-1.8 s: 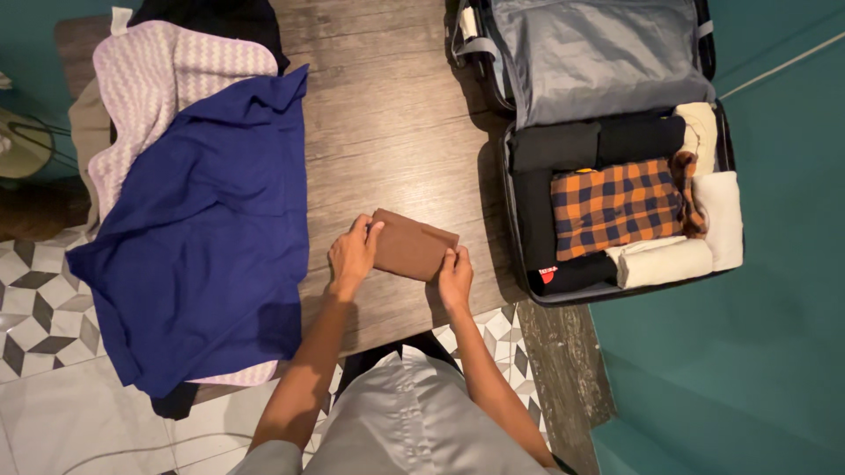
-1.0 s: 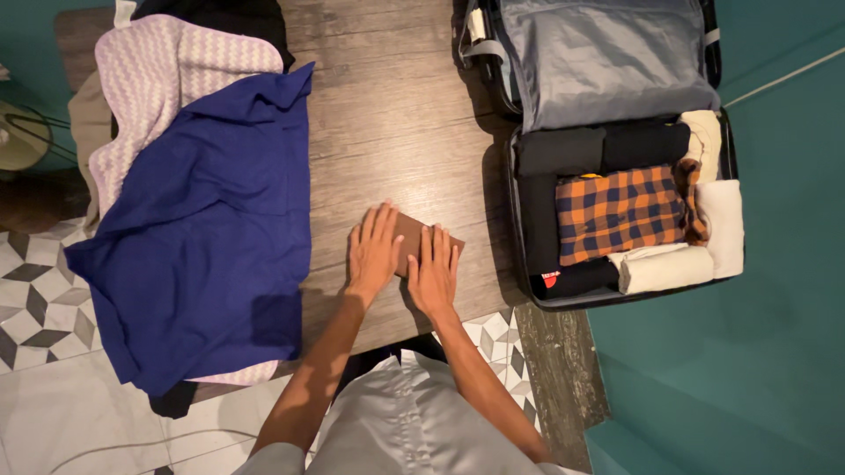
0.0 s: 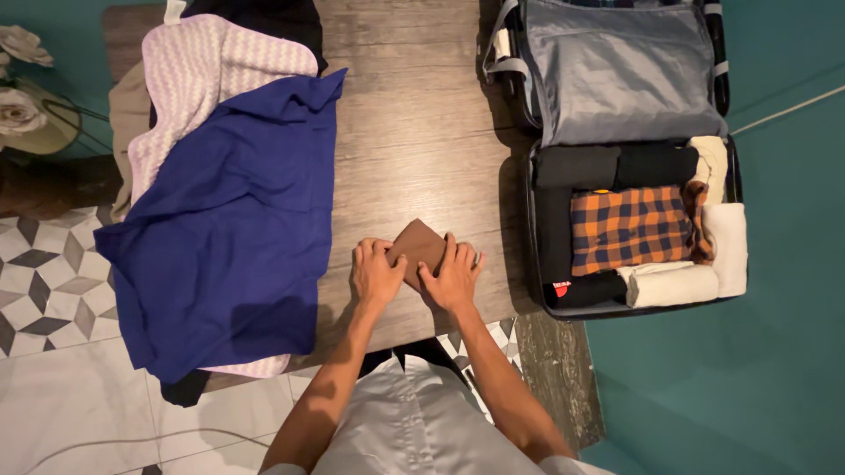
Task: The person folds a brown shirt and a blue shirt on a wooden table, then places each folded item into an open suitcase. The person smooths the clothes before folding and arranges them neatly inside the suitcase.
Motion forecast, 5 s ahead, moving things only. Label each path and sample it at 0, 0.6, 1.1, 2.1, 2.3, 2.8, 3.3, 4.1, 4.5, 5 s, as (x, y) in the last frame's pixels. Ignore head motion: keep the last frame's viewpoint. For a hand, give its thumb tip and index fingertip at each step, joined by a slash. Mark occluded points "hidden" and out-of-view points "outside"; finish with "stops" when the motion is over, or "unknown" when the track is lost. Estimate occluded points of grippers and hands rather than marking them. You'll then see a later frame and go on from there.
folded brown shirt: (420, 255) (430, 272) (550, 245) (694, 148) (694, 149) (716, 167) (757, 243) (736, 309) (681, 296) (649, 270)
gray suitcase divider flap with mesh pocket: (621, 73) (621, 73) (621, 73) (610, 70) (611, 74) (647, 56) (841, 75) (731, 225) (707, 223) (746, 231)
left hand: (403, 258)/(390, 247) (429, 254)/(427, 239) (550, 207)/(550, 199) (549, 18)/outside (540, 8)/outside outside (701, 161)/(702, 160) (628, 234)/(657, 205) (607, 222)/(630, 201) (651, 208)/(647, 198)
right hand: (420, 266)/(451, 235) (437, 270)/(453, 266) (561, 234)/(535, 222) (722, 139)/(706, 133) (722, 141)/(702, 138) (745, 164)/(724, 161) (789, 248)/(765, 237) (772, 321)/(742, 303) (706, 307)/(691, 295) (674, 271)/(657, 242)

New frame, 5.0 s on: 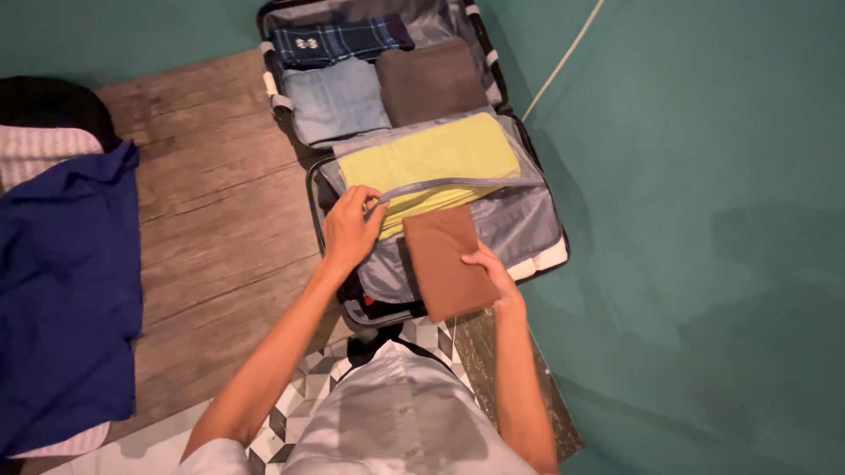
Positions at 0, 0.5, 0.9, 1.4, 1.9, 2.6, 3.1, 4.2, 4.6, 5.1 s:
folded brown shirt: (449, 261) (403, 226) (390, 205) (386, 195) (388, 193) (378, 194) (382, 191) stops
gray suitcase divider flap with mesh pocket: (446, 206) (431, 208) (415, 208) (414, 202) (405, 195) (402, 199) (400, 197) (413, 200) (418, 204) (419, 203)
left hand: (384, 205)/(375, 197) (383, 204)/(372, 201) (385, 212)/(377, 207) (392, 188)/(390, 168) (395, 198)/(397, 180) (370, 219)/(365, 201) (377, 222)/(376, 212) (365, 231)/(364, 223) (388, 210)/(384, 179) (397, 226)/(407, 194)
right hand: (466, 257)/(455, 232) (413, 201)/(408, 204) (408, 175)/(399, 187) (394, 169)/(390, 163) (395, 166)/(392, 160) (388, 214)/(382, 181) (367, 208)/(360, 168) (398, 231)/(406, 181) (393, 226)/(392, 201) (374, 214)/(359, 178)

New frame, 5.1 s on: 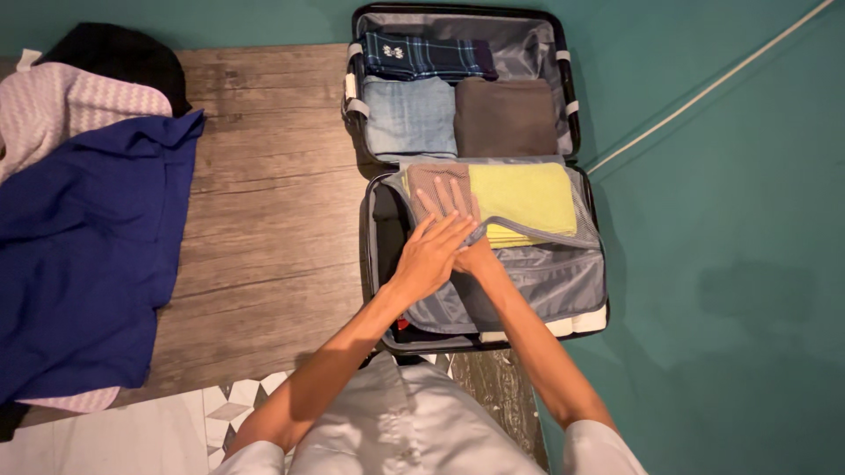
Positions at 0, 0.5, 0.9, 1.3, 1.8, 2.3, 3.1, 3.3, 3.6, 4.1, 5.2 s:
gray suitcase divider flap with mesh pocket: (500, 245) (505, 244) (505, 244) (505, 246) (507, 244) (506, 244) (504, 244) (504, 245) (501, 243) (496, 238) (478, 246)
left hand: (452, 252)/(471, 223) (473, 243)/(489, 205) (464, 226)/(485, 192) (485, 220)/(491, 192) (470, 212)/(485, 180) (476, 238)/(496, 214) (481, 240)/(499, 220) (481, 244)/(502, 226) (470, 249)/(490, 225) (418, 257)/(418, 218) (185, 305)/(150, 278)
right hand: (426, 231)/(420, 192) (449, 216)/(460, 175) (453, 205)/(464, 165) (439, 210)/(456, 167) (441, 213)/(455, 171) (431, 193)/(453, 161) (418, 206)/(422, 172) (418, 203)/(419, 171) (415, 205)/(421, 171) (460, 230)/(461, 198) (409, 280)/(422, 262)

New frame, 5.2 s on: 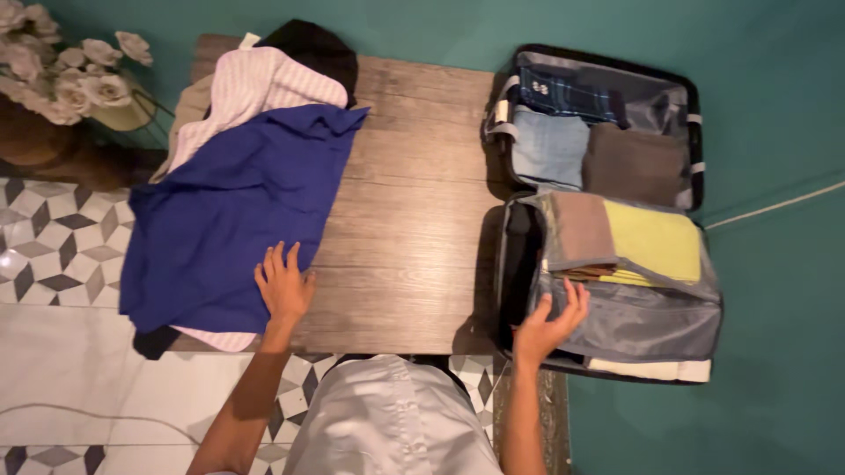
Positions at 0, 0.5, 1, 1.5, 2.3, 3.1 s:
blue shirt: (240, 218) (233, 217) (353, 236) (424, 259) (409, 262) (356, 170)
left hand: (312, 276)/(295, 244) (276, 271)/(274, 266) (395, 260)/(388, 251) (410, 243)/(399, 241) (424, 240)/(419, 227) (139, 21)/(145, 31)
right hand: (547, 296)/(565, 282) (431, 285)/(437, 265) (379, 302)/(390, 258) (459, 257)/(461, 238) (435, 250)/(429, 239) (535, 225)/(532, 223)

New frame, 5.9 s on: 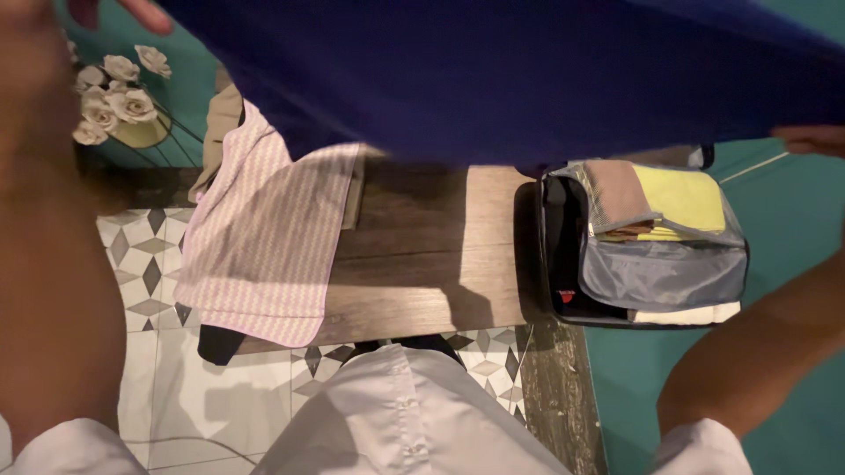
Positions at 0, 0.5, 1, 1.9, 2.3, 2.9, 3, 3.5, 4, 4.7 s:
blue shirt: (482, 79) (449, 132) (403, 166) (392, 206) (390, 213) (389, 219) stops
right hand: (821, 96)/(801, 92) (763, 11)/(740, 7) (607, 43)/(603, 43) (510, 218)/(506, 219) (494, 244)/(490, 243) (487, 258)/(489, 263) (487, 258)/(490, 263) (486, 266)/(491, 267) (481, 271)/(490, 270) (488, 265)/(490, 270)

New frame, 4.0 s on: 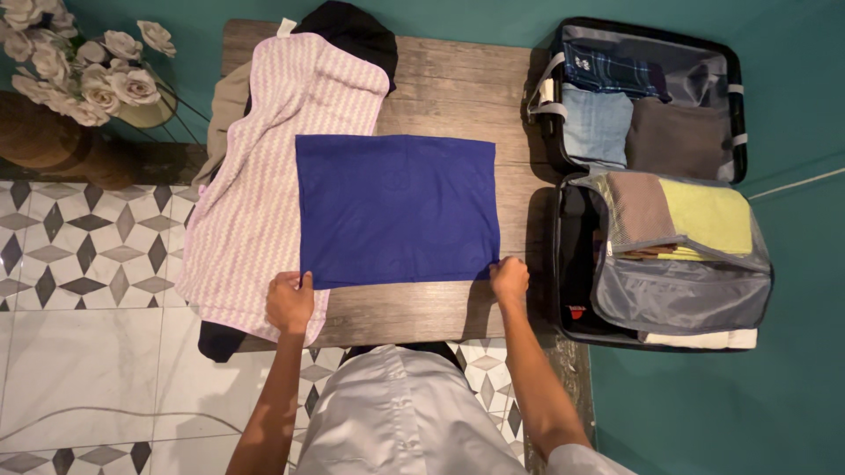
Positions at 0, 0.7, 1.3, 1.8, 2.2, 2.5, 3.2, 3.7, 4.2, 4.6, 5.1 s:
blue shirt: (397, 211) (401, 214) (407, 212) (443, 192) (458, 119) (429, 177) (423, 213) (431, 207) (446, 185) (445, 193) (450, 200)
left hand: (309, 275)/(298, 278) (307, 275)/(299, 278) (285, 245)/(281, 240) (286, 118)/(291, 115) (277, 71)/(280, 61) (308, 201)/(308, 193) (325, 251)/(313, 255) (355, 210)/(348, 205) (444, 195)/(441, 184) (448, 200)/(446, 188) (433, 206)/(454, 191)
right hand: (492, 266)/(501, 266) (499, 261)/(501, 266) (544, 244)/(546, 237) (625, 159)/(614, 158) (647, 148)/(643, 137) (545, 241)/(549, 231) (511, 286)/(510, 291) (520, 238)/(522, 234) (459, 191)/(461, 184) (459, 198)/(460, 192) (461, 206)/(464, 191)

